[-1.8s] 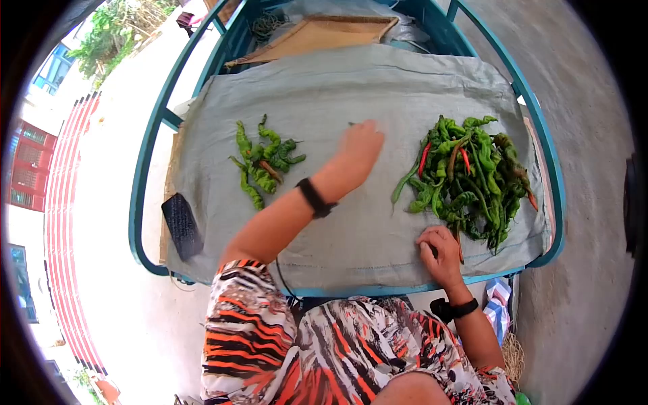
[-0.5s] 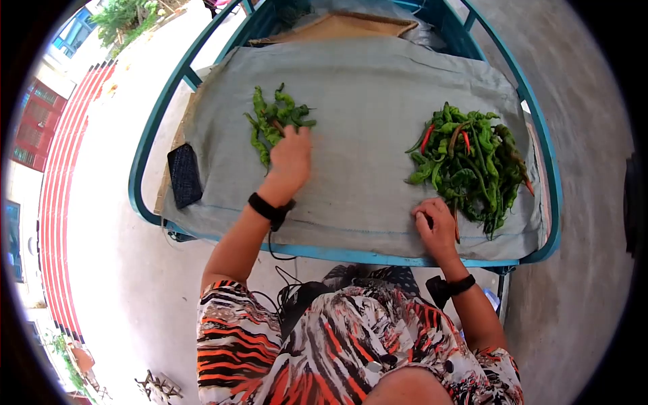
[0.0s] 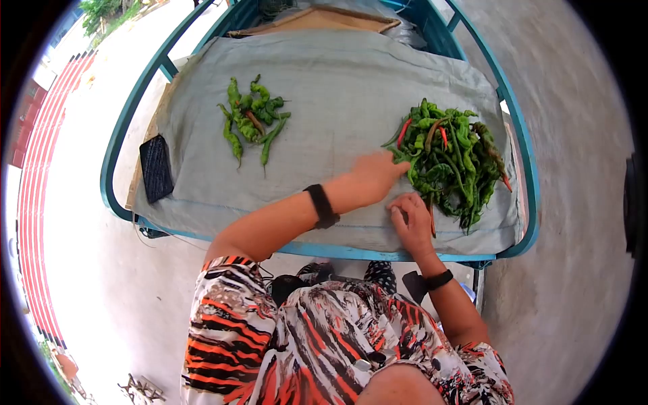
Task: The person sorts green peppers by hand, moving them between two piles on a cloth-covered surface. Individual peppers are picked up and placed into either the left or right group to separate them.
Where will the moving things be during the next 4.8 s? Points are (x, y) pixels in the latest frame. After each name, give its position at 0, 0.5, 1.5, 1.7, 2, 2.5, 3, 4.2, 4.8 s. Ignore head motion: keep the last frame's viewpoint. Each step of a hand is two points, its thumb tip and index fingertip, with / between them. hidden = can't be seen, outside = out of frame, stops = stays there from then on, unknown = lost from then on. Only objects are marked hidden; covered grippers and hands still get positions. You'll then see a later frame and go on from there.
long red chili: (403, 132) (403, 132) (403, 132) (403, 132) (407, 127) (407, 123) (405, 120) (277, 113) (253, 130)
stubby light green pepper: (403, 161) (337, 140) (253, 149) stops
left hand: (387, 179)/(400, 169) (340, 162)/(352, 155) (402, 142)/(391, 132) (402, 144)/(394, 143) (402, 142)/(390, 140) (400, 138)/(391, 136) (404, 129)/(394, 120) (272, 125)/(270, 116) (251, 133)/(244, 126)

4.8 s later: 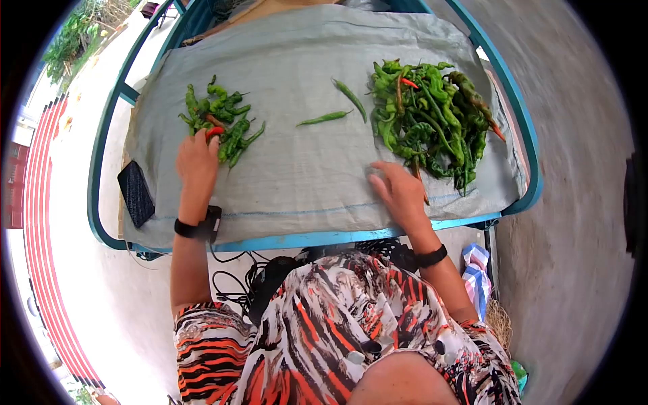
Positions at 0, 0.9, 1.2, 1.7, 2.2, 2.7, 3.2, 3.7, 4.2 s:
long red chili: (214, 133) (211, 146) stops
slender green pepper: (325, 118) (333, 112) (302, 118) (268, 128) (236, 139) stops
smooth tapered green pepper: (351, 98) (351, 98) (351, 98) (351, 98) (351, 96) (287, 95) (252, 103) stops
left hand: (212, 136)/(204, 131) (321, 130)/(322, 120) (289, 137)/(292, 122) (279, 133)/(279, 115) (350, 108)/(365, 102) (295, 100)/(302, 96) (334, 143)/(340, 133) (373, 133)/(375, 125) (388, 127)/(376, 115)

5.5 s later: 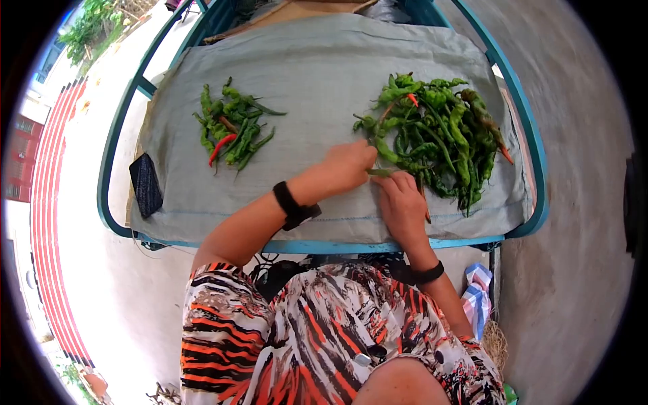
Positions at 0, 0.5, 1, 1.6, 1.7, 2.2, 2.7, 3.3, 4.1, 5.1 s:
curved green pepper: (377, 172) (323, 150) (267, 130) stops
hooked light green pepper: (366, 125) (366, 125) (368, 119) (242, 105) (244, 105) (252, 105) stops
brownish curved chili: (384, 117) (384, 117) (384, 117) (384, 117) (384, 117) (334, 121) (292, 115) stops
small hooked green pepper: hidden hidden hidden (361, 129) (361, 129) (361, 129) (361, 129) (361, 158) (248, 151) (264, 151)
wrinkled light green pepper: (386, 151) (386, 151) (386, 151) (386, 151) (386, 151) (386, 151) (386, 151) (386, 151) (386, 151) (323, 168)
left hand: (366, 172)/(366, 162) (295, 124)/(290, 109) (370, 127)/(360, 124) (237, 116)/(231, 113) (253, 118)/(248, 107) (319, 135)/(322, 126) (341, 133)/(359, 119) (357, 157)/(365, 151) (241, 135)/(241, 128) (333, 168)/(330, 173)
right hand: (386, 190)/(380, 178) (385, 190)/(380, 179) (385, 192)/(377, 179) (385, 189)/(380, 179) (386, 189)/(380, 178) (386, 190)/(379, 179) (387, 189)/(382, 179) (387, 191)/(381, 180) (386, 190)/(380, 179) (345, 194)/(339, 169)

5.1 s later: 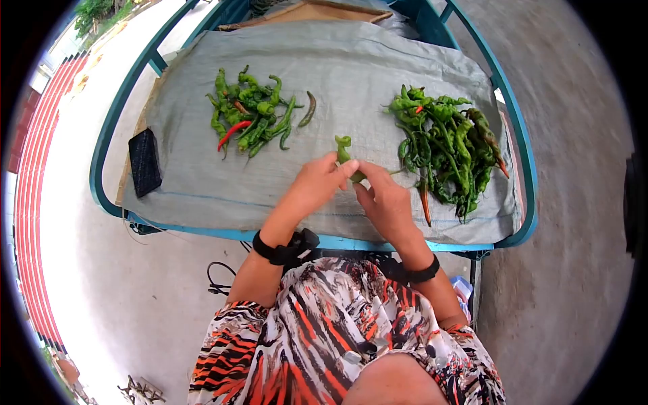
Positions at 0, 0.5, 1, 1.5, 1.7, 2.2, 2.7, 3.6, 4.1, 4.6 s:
wrinkled light green pepper: (348, 160) (262, 126) (262, 126) hidden hidden hidden hidden hidden hidden hidden
small dark green pepper: hidden hidden (392, 167) (291, 154) (286, 155) (273, 155) hidden hidden hidden hidden
short green pepper: hidden hidden hidden hidden hidden (338, 148) (295, 146) (295, 146) (295, 146) hidden
curled dark green pepper: hidden hidden hidden hidden hidden hidden (421, 163) (364, 179) (370, 161) (300, 126)
orange-brown chili: (425, 202) (425, 202) (425, 202) (425, 202) (425, 202) (425, 202) hidden hidden hidden (400, 181)
left hand: (351, 163)/(345, 169) (249, 130)/(220, 125) (365, 181)/(370, 164) (300, 156)/(295, 144) (296, 159)/(288, 142) (348, 175)/(350, 169) (277, 155)/(273, 134) (334, 163)/(334, 155) (357, 188)/(369, 169) (316, 158)/(309, 134)
right hand: (359, 189)/(358, 165) (415, 179)/(419, 167) (402, 178)/(405, 173) (393, 173)/(400, 154) (391, 173)/(397, 156) (364, 198)/(357, 179) (414, 171)/(422, 155) (404, 186)/(402, 172) (423, 192)/(437, 170) (384, 186)/(392, 167)

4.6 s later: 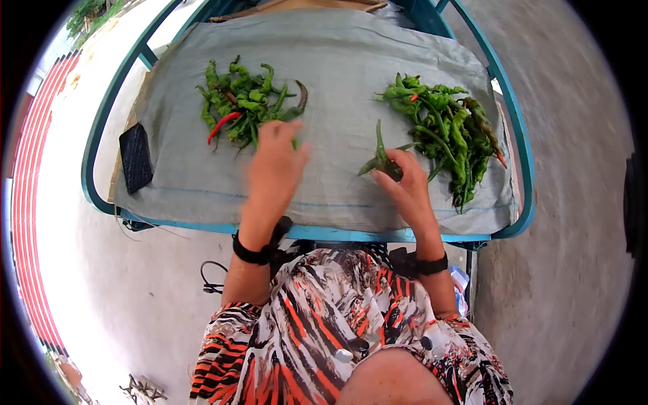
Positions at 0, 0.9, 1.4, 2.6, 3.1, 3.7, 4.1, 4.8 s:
bent dark green pepper: (371, 165) (296, 148) hidden hidden hidden hidden hidden hidden
pointed green pepper: (381, 145) (360, 143) (313, 125) hidden hidden hidden hidden hidden
orange-brown chili: (393, 170) (366, 172) (331, 171) (251, 174) stops
long thin green pepper: hidden (436, 172) (436, 172) (433, 174) (344, 153) (246, 152) stops
plump light green pepper: hidden hidden hidden hidden hidden (445, 103) (435, 122) (303, 145)
left hand: (305, 147)/(298, 123) (365, 173)/(360, 163) (322, 146)/(317, 146) (302, 152)/(296, 132) (323, 147)/(334, 133) (313, 159)/(320, 145) (344, 165)/(350, 143) (298, 153)/(293, 126)
right hand: (376, 175)/(384, 156) (357, 175)/(364, 149) (364, 183)/(364, 154) (448, 158)/(452, 149) (403, 162)/(408, 143) (430, 119)/(434, 107) (453, 119)/(449, 118) (386, 145)/(390, 117)

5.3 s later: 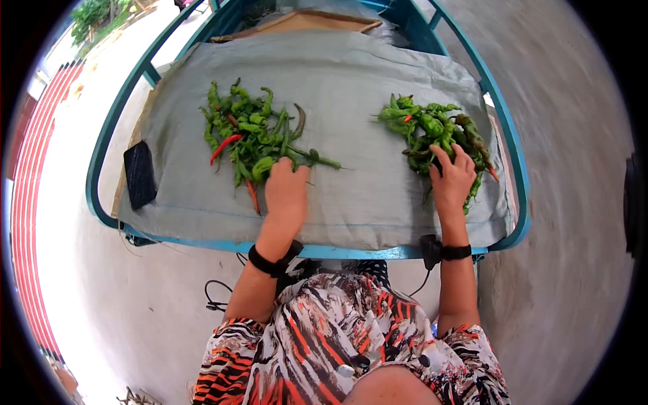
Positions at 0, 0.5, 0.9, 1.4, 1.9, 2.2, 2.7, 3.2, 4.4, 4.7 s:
thick light green pepper: hidden (462, 133) (358, 164) (324, 161) (290, 159) (290, 159) (290, 159) hidden hidden hidden
long twisted light green pepper: hidden hidden (376, 200) (316, 125) (316, 129) (316, 129) (316, 129) hidden hidden hidden
pointed dark green pepper: hidden hidden hidden (432, 185) (432, 185) (435, 200) (398, 178) hidden hidden hidden
left hand: (299, 182)/(303, 171) (307, 189)/(308, 167) (347, 183)/(350, 153) (314, 159)/(308, 127) (383, 211)/(392, 193) (405, 212)/(409, 195) (405, 174)/(396, 174) (301, 150)/(284, 142) (311, 170)/(298, 144) (362, 168)/(358, 137)
right hand: (435, 168)/(435, 148) (472, 139)/(472, 131) (375, 167)/(372, 152) (370, 157)/(370, 127) (426, 204)/(427, 184) (435, 204)/(433, 195) (420, 199)/(417, 192) (450, 147)/(450, 127) (413, 138)/(412, 123) (432, 118)/(432, 109)

